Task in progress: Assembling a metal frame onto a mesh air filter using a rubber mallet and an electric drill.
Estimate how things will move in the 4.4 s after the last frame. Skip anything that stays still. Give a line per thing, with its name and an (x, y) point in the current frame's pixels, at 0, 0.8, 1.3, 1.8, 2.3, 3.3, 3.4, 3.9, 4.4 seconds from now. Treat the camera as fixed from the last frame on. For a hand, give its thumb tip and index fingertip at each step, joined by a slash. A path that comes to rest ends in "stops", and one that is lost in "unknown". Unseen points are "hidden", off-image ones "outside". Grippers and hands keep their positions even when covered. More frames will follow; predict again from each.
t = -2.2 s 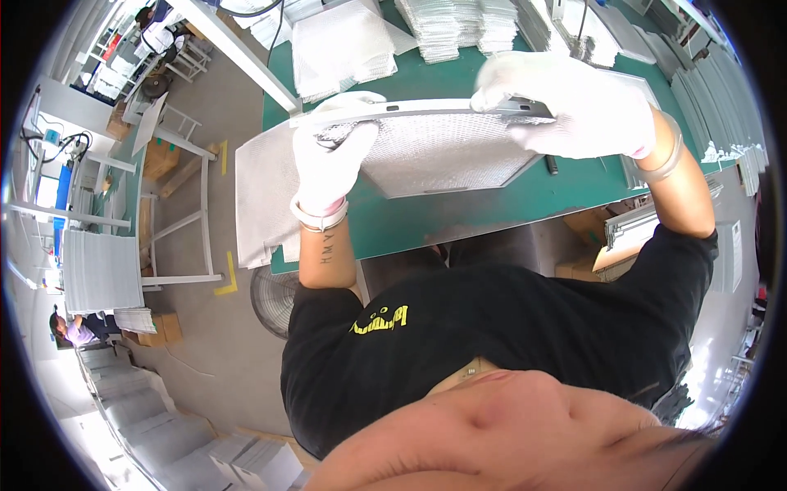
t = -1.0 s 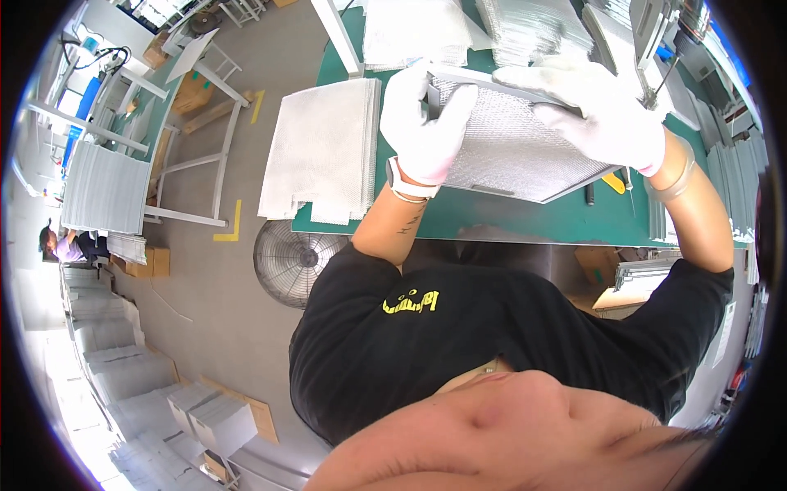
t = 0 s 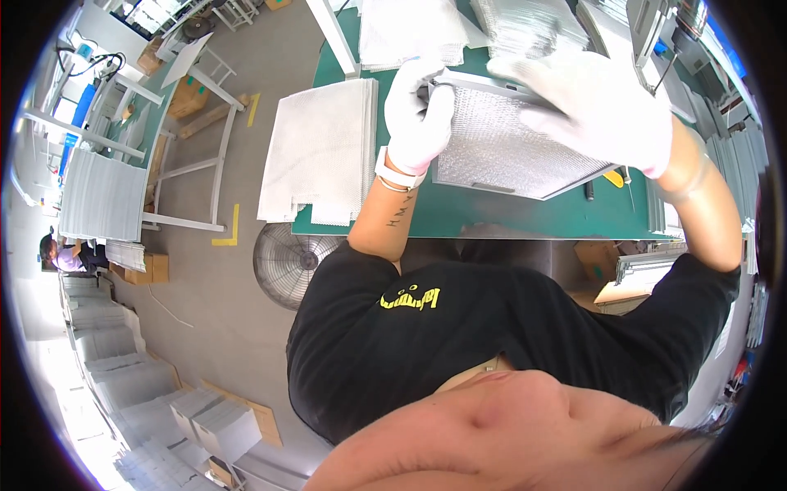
metal-framed mesh filter: (504, 141) (522, 134) (468, 110) (478, 120) (475, 120) (491, 112) (489, 110) (491, 107) (483, 108)
yellow and black rubber mallet: (589, 189) (589, 189) (586, 146) (570, 182) (576, 185) (670, 164) (631, 167) (647, 185) (598, 226)
left hand: (448, 89)/(438, 68) (407, 81)/(399, 54) (576, 142)/(600, 141) (560, 139)/(562, 133) (555, 133)/(554, 129) (587, 142)/(585, 114) (588, 141)/(586, 112) (576, 145)/(584, 121) (561, 136)/(566, 133)
right hand: (540, 105)/(501, 69) (629, 98)/(631, 74) (586, 155)/(591, 139) (567, 207)/(565, 197) (577, 207)/(567, 196) (671, 201)/(678, 161) (650, 207)/(640, 167) (640, 206)/(648, 171) (573, 211)/(587, 191)

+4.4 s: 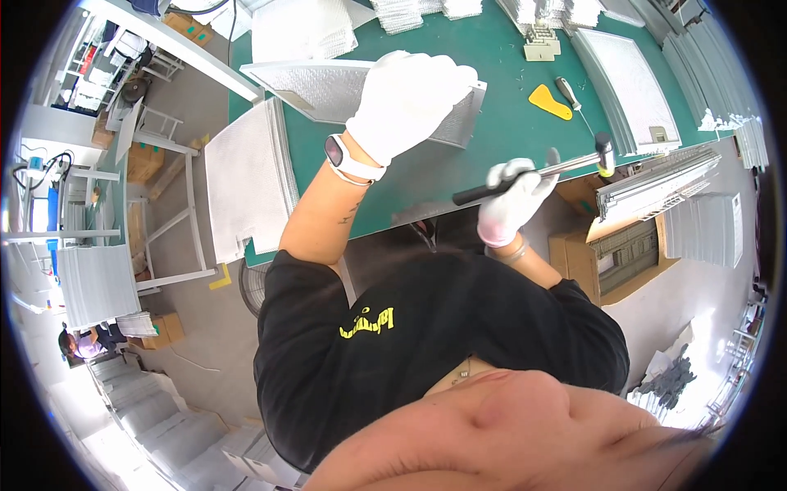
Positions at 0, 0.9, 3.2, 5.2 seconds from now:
metal-framed mesh filter: (354, 96) (361, 91) (341, 90) (394, 197)
yellow and black rubber mallet: (541, 173) (662, 80) (515, 125) (515, 125)
orange electric drill with gray screw feeder: hidden hidden (442, 4) (492, 1)
left hand: (455, 89)/(461, 83) (485, 81)/(461, 34) (473, 72)/(465, 67) (346, 188)/(329, 169)
right hand: (506, 164)/(519, 137) (654, 111)/(659, 49) unknown

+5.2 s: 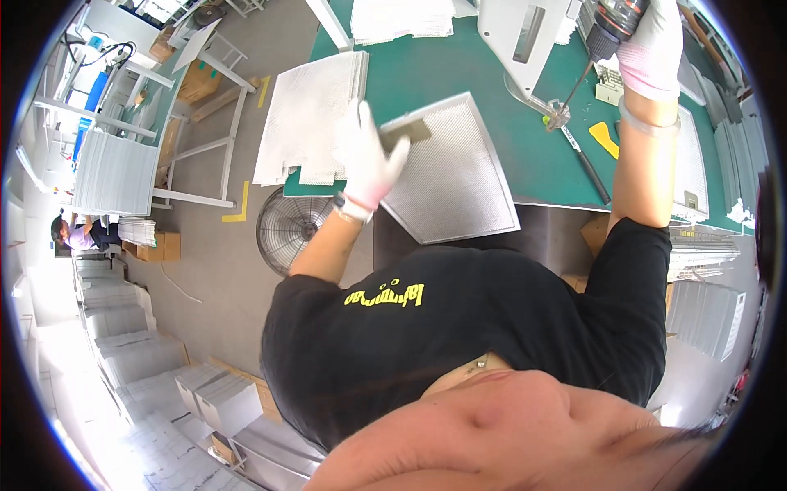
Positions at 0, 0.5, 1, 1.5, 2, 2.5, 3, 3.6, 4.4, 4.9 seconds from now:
metal-framed mesh filter: (449, 172) (512, 219) (511, 227) (525, 236) (553, 249) (481, 188) (473, 168) (475, 165) (477, 163) (481, 145)
yellow and black rubber mallet: (578, 150) (578, 150) (578, 150) (578, 150) (578, 150) (578, 150) (578, 150) (550, 126) (470, 102) (474, 126)
orange electric drill with gray screw feeder: (590, 27) (543, 71) (503, 91) (498, 110) (500, 130) (645, 85) (712, 74) hidden hidden hidden
left hand: (410, 147)/(401, 123) (503, 194)/(489, 178) (486, 210)/(491, 190) (507, 232)/(507, 202) (485, 227)/(482, 203) (484, 133)/(469, 123) (411, 156)/(406, 137) (413, 223)/(422, 224) (416, 217)/(423, 214) (417, 221)/(423, 210)

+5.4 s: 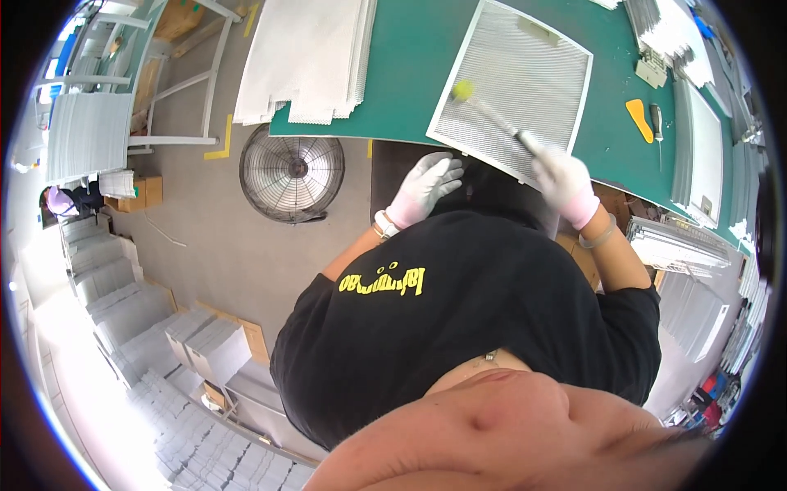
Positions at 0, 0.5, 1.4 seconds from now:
metal-framed mesh filter: (513, 95) (508, 116) (700, 151)
yellow and black rubber mallet: (513, 130) (622, 101) (622, 109)
left hand: (443, 160)/(451, 153) (453, 176)/(463, 164) (518, 106)/(521, 95)
right hand: (544, 160)/(531, 132) (616, 118)/(631, 96) (695, 203)/(705, 213)

